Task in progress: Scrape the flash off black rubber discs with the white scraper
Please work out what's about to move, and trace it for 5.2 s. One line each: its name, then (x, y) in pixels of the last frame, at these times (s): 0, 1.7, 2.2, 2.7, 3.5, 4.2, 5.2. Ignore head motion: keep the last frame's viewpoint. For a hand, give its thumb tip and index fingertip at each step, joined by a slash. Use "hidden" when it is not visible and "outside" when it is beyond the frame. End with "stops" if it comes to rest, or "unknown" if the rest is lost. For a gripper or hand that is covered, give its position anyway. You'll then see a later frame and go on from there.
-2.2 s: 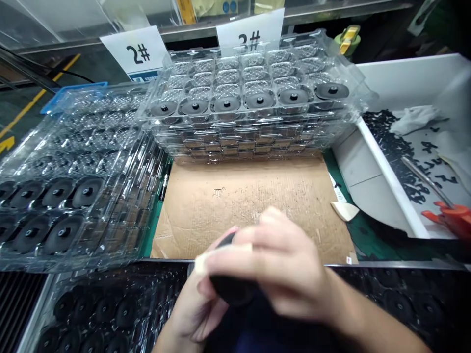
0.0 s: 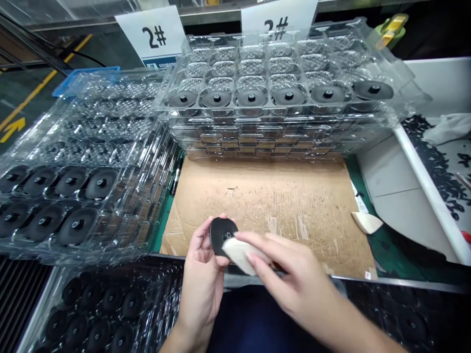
black rubber disc: (224, 237) (244, 270) (252, 259) (247, 250) (241, 238) (245, 256) (245, 252)
white wedge-shaped scraper: (243, 255) (256, 238) (257, 233) (214, 241) (238, 260) (237, 226) (259, 257)
left hand: (233, 252)/(213, 220) (226, 279)/(248, 236) (244, 256)/(256, 233) unknown
right hand: (252, 262)/(235, 240) (272, 238)/(258, 228) (265, 251)/(239, 238) (259, 248)/(231, 238) (257, 262)/(237, 243) (273, 232)/(247, 224) (285, 282)/(264, 245)

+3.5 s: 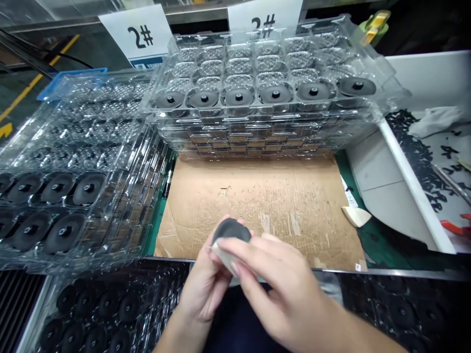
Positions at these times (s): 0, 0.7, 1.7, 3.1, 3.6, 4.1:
black rubber disc: (231, 238) (234, 256) (233, 252) (321, 207) (301, 211) (302, 244)
white wedge-shaped scraper: (227, 260) (227, 226) (249, 256) (290, 224) stops
orange-handled screwdriver: (464, 198) (464, 198) (464, 198) hidden hidden outside
left hand: (221, 244)/(227, 221) (217, 264)/(230, 226) (221, 270)/(225, 225) (316, 218)/(305, 181) (283, 204)/(289, 183) (297, 264)/(282, 211)
right hand: (243, 262)/(222, 244) (259, 231)/(234, 225) (270, 280)/(248, 245) unknown

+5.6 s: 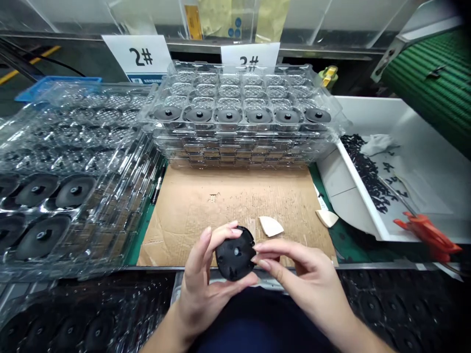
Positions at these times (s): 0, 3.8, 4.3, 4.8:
black rubber disc: hidden hidden (298, 231) (234, 251)
left hand: (247, 279)/(205, 231) (196, 226)/(198, 222) (206, 235)/(207, 223) (229, 259)/(230, 230)

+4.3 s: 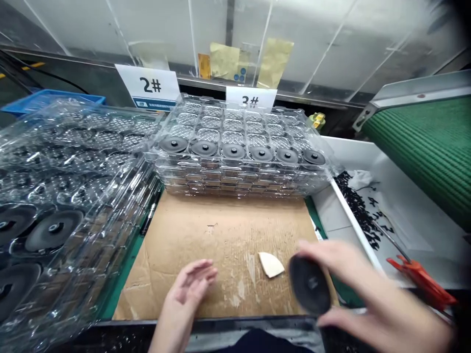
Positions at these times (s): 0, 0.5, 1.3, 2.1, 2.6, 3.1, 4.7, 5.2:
black rubber disc: (309, 284) (238, 304) (234, 288) (239, 291) (254, 303) outside (236, 309) (252, 318)
white wedge-shaped scraper: (271, 265) (271, 265) (270, 266) (253, 319) (281, 295) (255, 333) (257, 339) (268, 288)
left hand: (206, 283)/(206, 264) (234, 321)/(232, 273) (223, 308)/(223, 263) (243, 311)/(238, 269) (250, 325)/(246, 271) (259, 330)/(275, 309) (245, 324)/(235, 271) (245, 335)/(244, 278)
right hand: (301, 326)/(286, 260) (231, 345)/(242, 272) (271, 273)/(264, 256) (259, 322)/(238, 302) (284, 315)/(266, 295) (274, 328)/(249, 325) (258, 343)/(237, 322) (284, 327)/(260, 302)

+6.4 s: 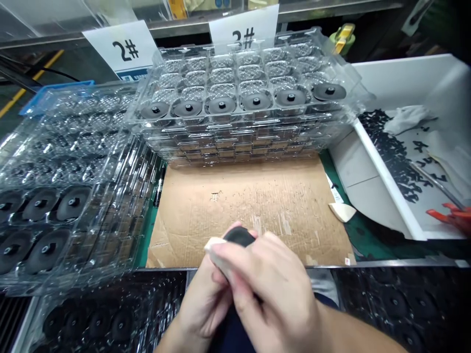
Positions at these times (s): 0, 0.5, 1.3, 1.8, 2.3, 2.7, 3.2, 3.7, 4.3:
black rubber disc: (238, 240) (229, 260) (224, 267) (230, 273) (218, 248) (210, 250) (200, 263) (215, 275) (220, 264)
white wedge-shaped scraper: (219, 253) (242, 281) (248, 234) (241, 243) (190, 271) (242, 231) (188, 234) (193, 259) (236, 244)
left hand: (231, 262)/(232, 229) (220, 281)/(231, 231) (206, 277)/(225, 236) (220, 281)/(236, 262) (205, 271)/(215, 235) (187, 264)/(202, 228) (204, 257)/(209, 237) (198, 278)/(219, 238) (214, 277)/(222, 236)
right hand: (251, 275)/(231, 248) (261, 289)/(232, 274) (261, 236)/(248, 228) (250, 258)/(220, 254) (227, 267)/(196, 263) (246, 233)/(237, 226) (203, 258)/(188, 235) (230, 257)/(199, 263) (260, 259)/(237, 240)

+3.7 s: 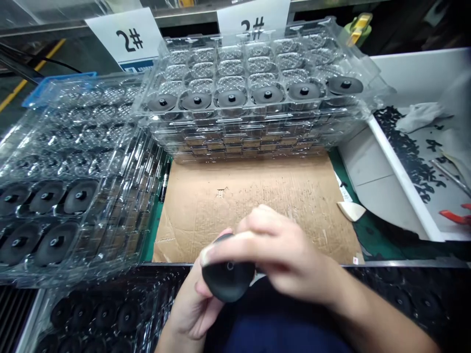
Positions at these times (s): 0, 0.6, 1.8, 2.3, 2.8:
black rubber disc: (228, 270) (233, 259) (225, 245) (233, 259) (243, 275)
white wedge-shaped scraper: (209, 253) (252, 239) (231, 272) (246, 244) (232, 233)
left hand: (212, 272)/(230, 233) (227, 271)/(233, 231) (234, 256)/(228, 222) unknown
right hand: (247, 252)/(215, 257) (276, 255)/(255, 235) (244, 278)/(219, 257) (273, 288)/(244, 266) (259, 253)/(233, 242)

